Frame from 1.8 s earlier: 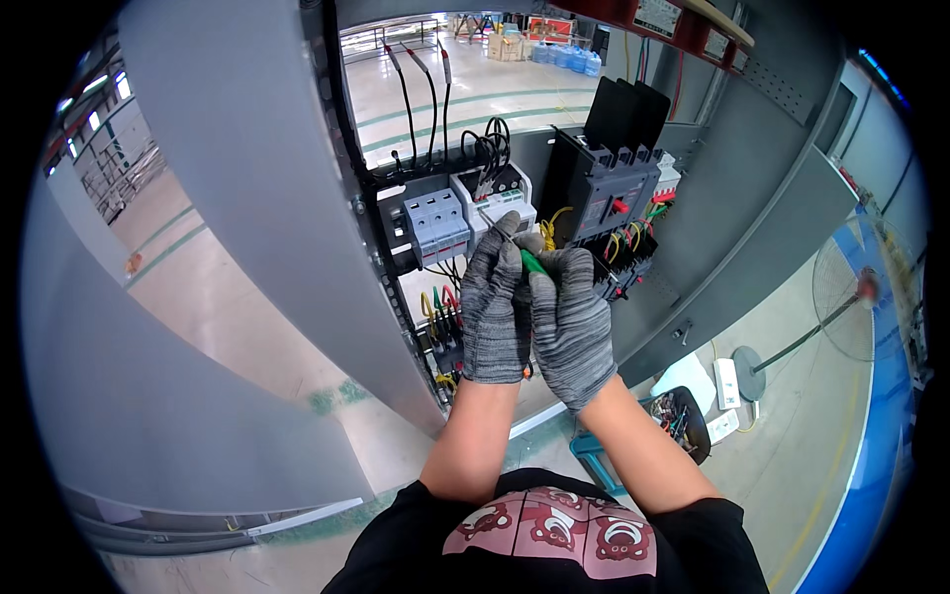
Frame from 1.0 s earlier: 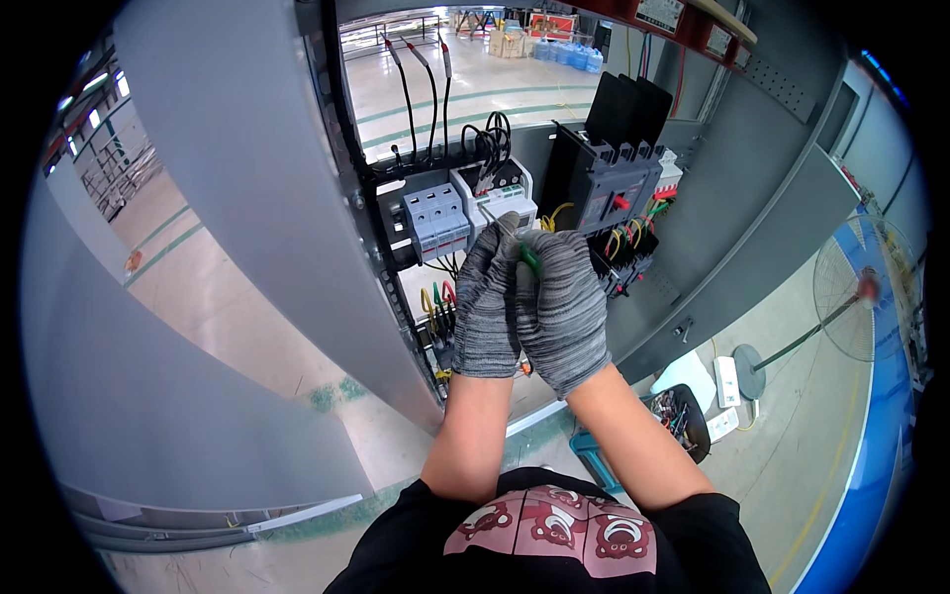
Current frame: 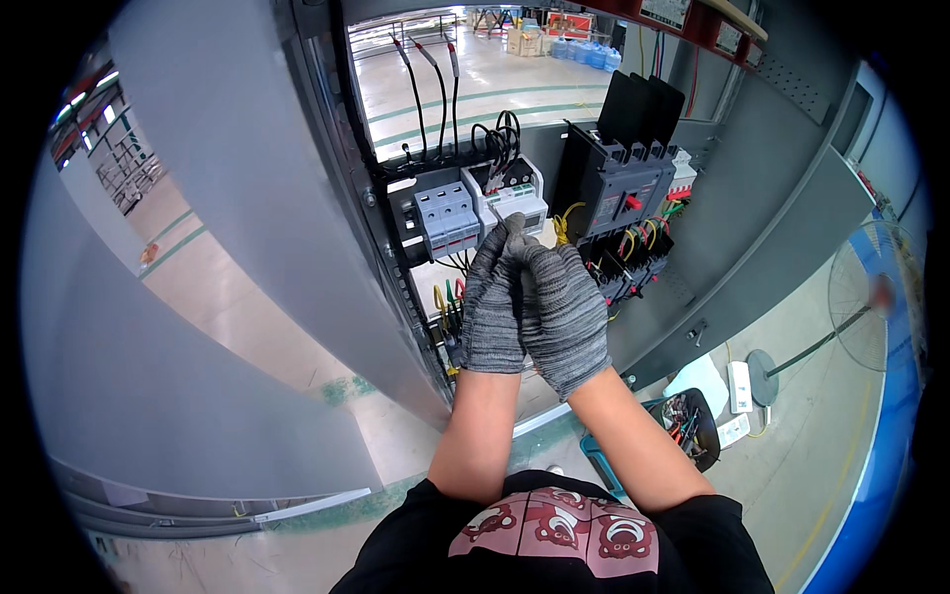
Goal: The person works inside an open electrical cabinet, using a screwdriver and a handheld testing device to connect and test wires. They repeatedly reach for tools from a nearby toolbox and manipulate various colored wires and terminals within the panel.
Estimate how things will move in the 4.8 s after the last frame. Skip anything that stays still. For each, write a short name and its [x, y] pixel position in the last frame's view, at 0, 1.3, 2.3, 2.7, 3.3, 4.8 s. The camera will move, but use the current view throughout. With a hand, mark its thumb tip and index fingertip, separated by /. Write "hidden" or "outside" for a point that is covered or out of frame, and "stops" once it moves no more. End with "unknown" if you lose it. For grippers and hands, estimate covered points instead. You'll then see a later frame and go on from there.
green-handled screwdriver: [518, 238] [502, 241] [526, 237] [617, 257] [792, 500] hidden
left hand: [511, 238]/[519, 222] [465, 167]/[461, 153] [466, 163]/[455, 149] [465, 164]/[449, 154] [462, 157]/[444, 143] [303, 156]/[290, 139]
right hand: [528, 276]/[522, 250] [520, 286]/[508, 242] [541, 266]/[531, 237] [627, 273]/[623, 253] [764, 448]/[757, 432] [684, 450]/[681, 455]

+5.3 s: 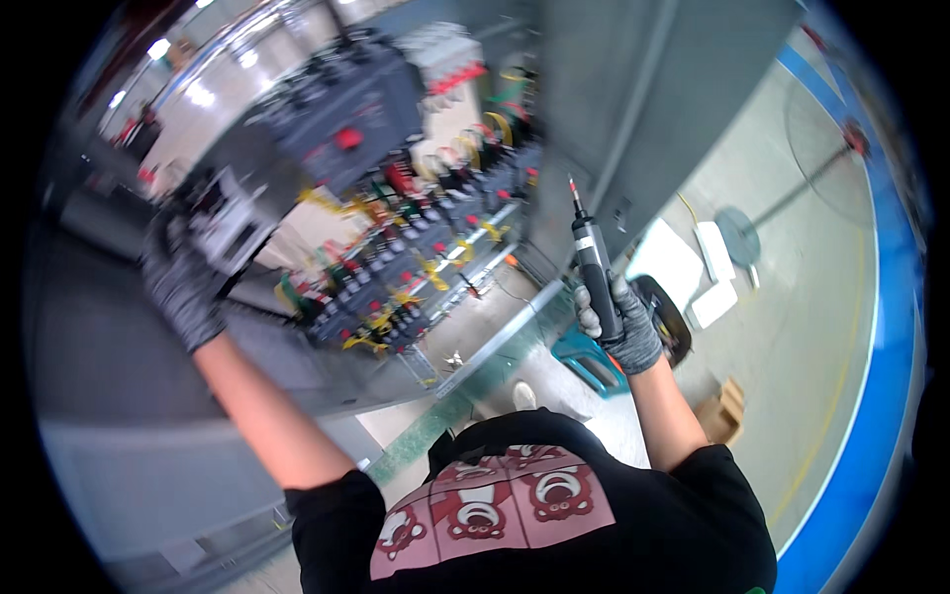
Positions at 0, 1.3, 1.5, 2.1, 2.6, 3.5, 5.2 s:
dark gray electric screwdriver: [592, 267] [310, 348] [287, 336] [275, 321] [259, 327] [248, 331] [270, 321]
left hand: [172, 220]/[167, 208] [190, 208]/[183, 206] [190, 206]/[186, 204] [191, 206]/[185, 204] [190, 206]/[188, 204] [186, 209]/[181, 204] [171, 207]/[176, 201]
right hand: [619, 281]/[585, 275] [318, 350]/[305, 333] [293, 331]/[279, 341] [272, 304]/[260, 325] [260, 306]/[245, 329] [236, 323]/[241, 345] [262, 351]/[273, 277]

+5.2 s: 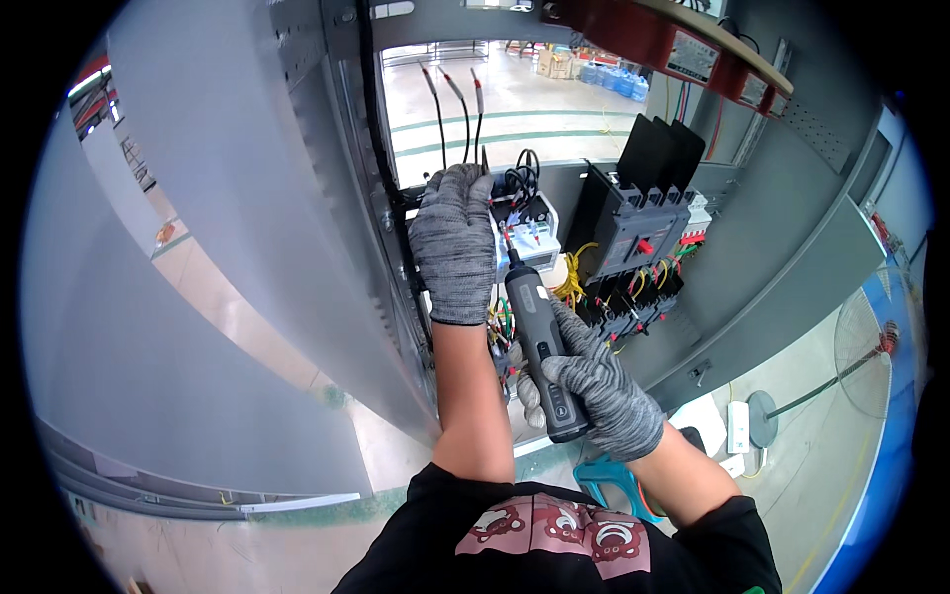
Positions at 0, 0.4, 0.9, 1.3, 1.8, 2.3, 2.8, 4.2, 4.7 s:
left hand: [484, 178]/[478, 174] [476, 182]/[471, 175] [471, 191]/[470, 184] [482, 188]/[472, 181] stops
right hand: [547, 367]/[540, 307] [550, 355]/[529, 305] [555, 355]/[527, 307] [552, 356]/[521, 309] [545, 344]/[517, 307] [550, 338]/[516, 321] [553, 331]/[519, 315] [543, 331]/[520, 324] [514, 342]/[505, 303]

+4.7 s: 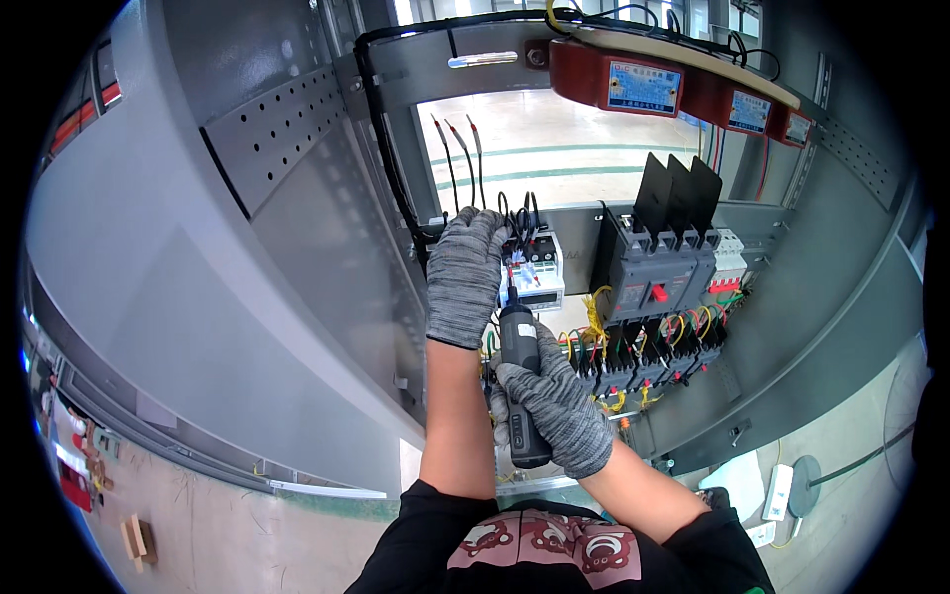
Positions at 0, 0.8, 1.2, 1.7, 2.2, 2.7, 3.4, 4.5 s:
dark gray electric screwdriver: [521, 374] [540, 365] [541, 359] [551, 365] [540, 371] [551, 401] [630, 506] [665, 520]
left hand: [501, 232]/[494, 219] [504, 243]/[500, 228] [500, 244]/[497, 228] [498, 243]/[497, 226] [498, 242]/[501, 228] [506, 240]/[501, 229] [502, 211]/[496, 194] [490, 321]/[473, 298]
right hand: [503, 371]/[509, 335] [524, 371]/[540, 295] [530, 367]/[532, 288] [527, 367]/[533, 290] [517, 382]/[525, 293] [532, 415]/[553, 319] [615, 515]/[651, 449] [655, 525]/[659, 521]

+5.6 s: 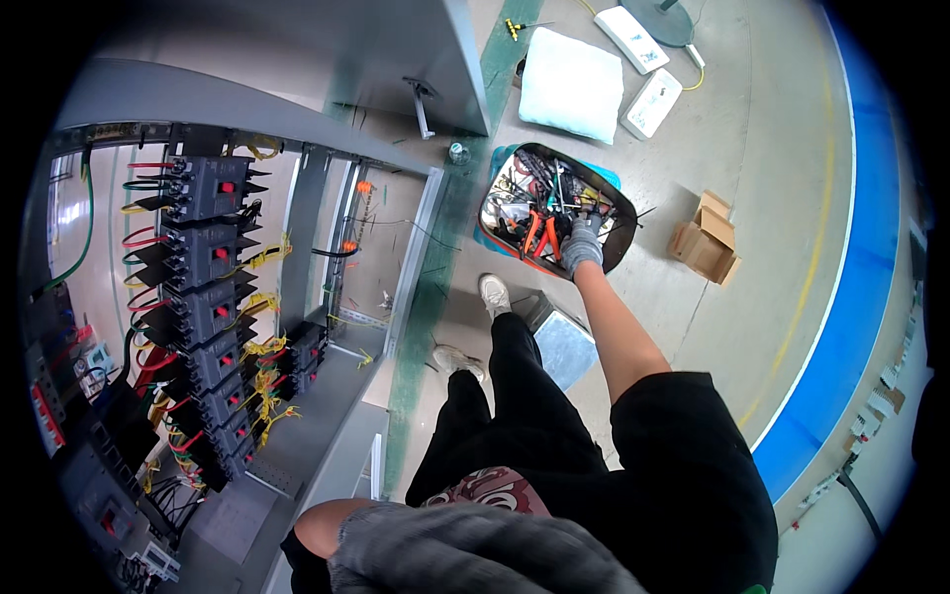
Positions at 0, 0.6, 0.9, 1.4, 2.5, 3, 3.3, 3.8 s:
left hand: outside [243, 493]/[387, 593] [290, 427]/[423, 431] [391, 434]/[408, 389] [184, 542]/[168, 507] [162, 532]/[139, 496] [159, 538]/[131, 515] [157, 528]/[131, 503]
right hand: [570, 240]/[576, 222] [574, 220]/[576, 212] [567, 226]/[580, 208] [586, 229]/[585, 214] [212, 582]/[180, 576] [221, 592]/[185, 581] outside/[179, 585] [213, 593]/[178, 582]

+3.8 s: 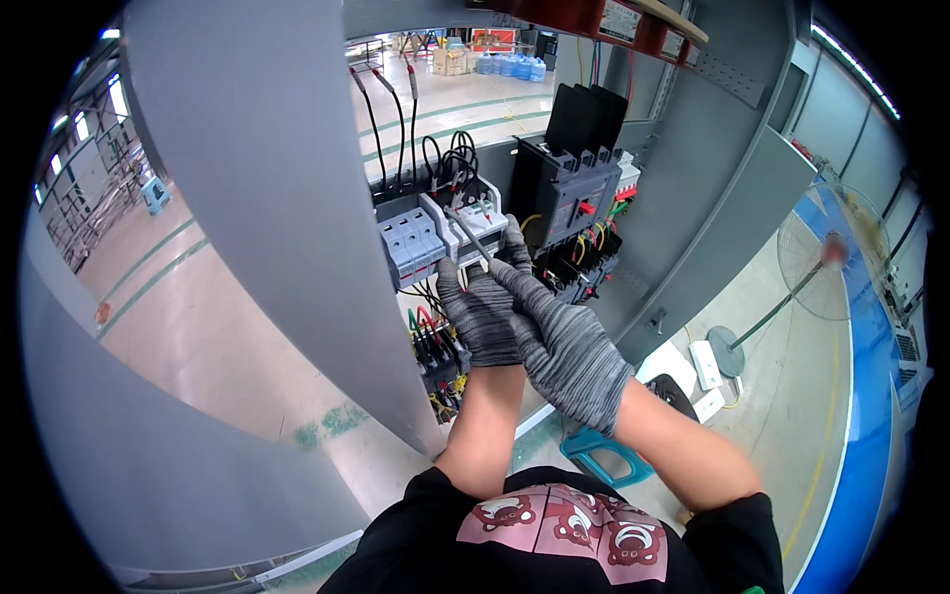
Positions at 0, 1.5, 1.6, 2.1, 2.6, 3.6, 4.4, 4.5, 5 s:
long gray-shafted screwdriver: [490, 260] [498, 254] [498, 256] [499, 251] [503, 258] [516, 244] [506, 244] stops
right hand: [523, 323]/[502, 267] [550, 320]/[514, 270] [551, 320]/[514, 269] [543, 316]/[517, 268] [522, 302]/[505, 255] [551, 299]/[527, 251] [552, 309]/[528, 258] [552, 309]/[528, 259] [550, 301]/[524, 247]

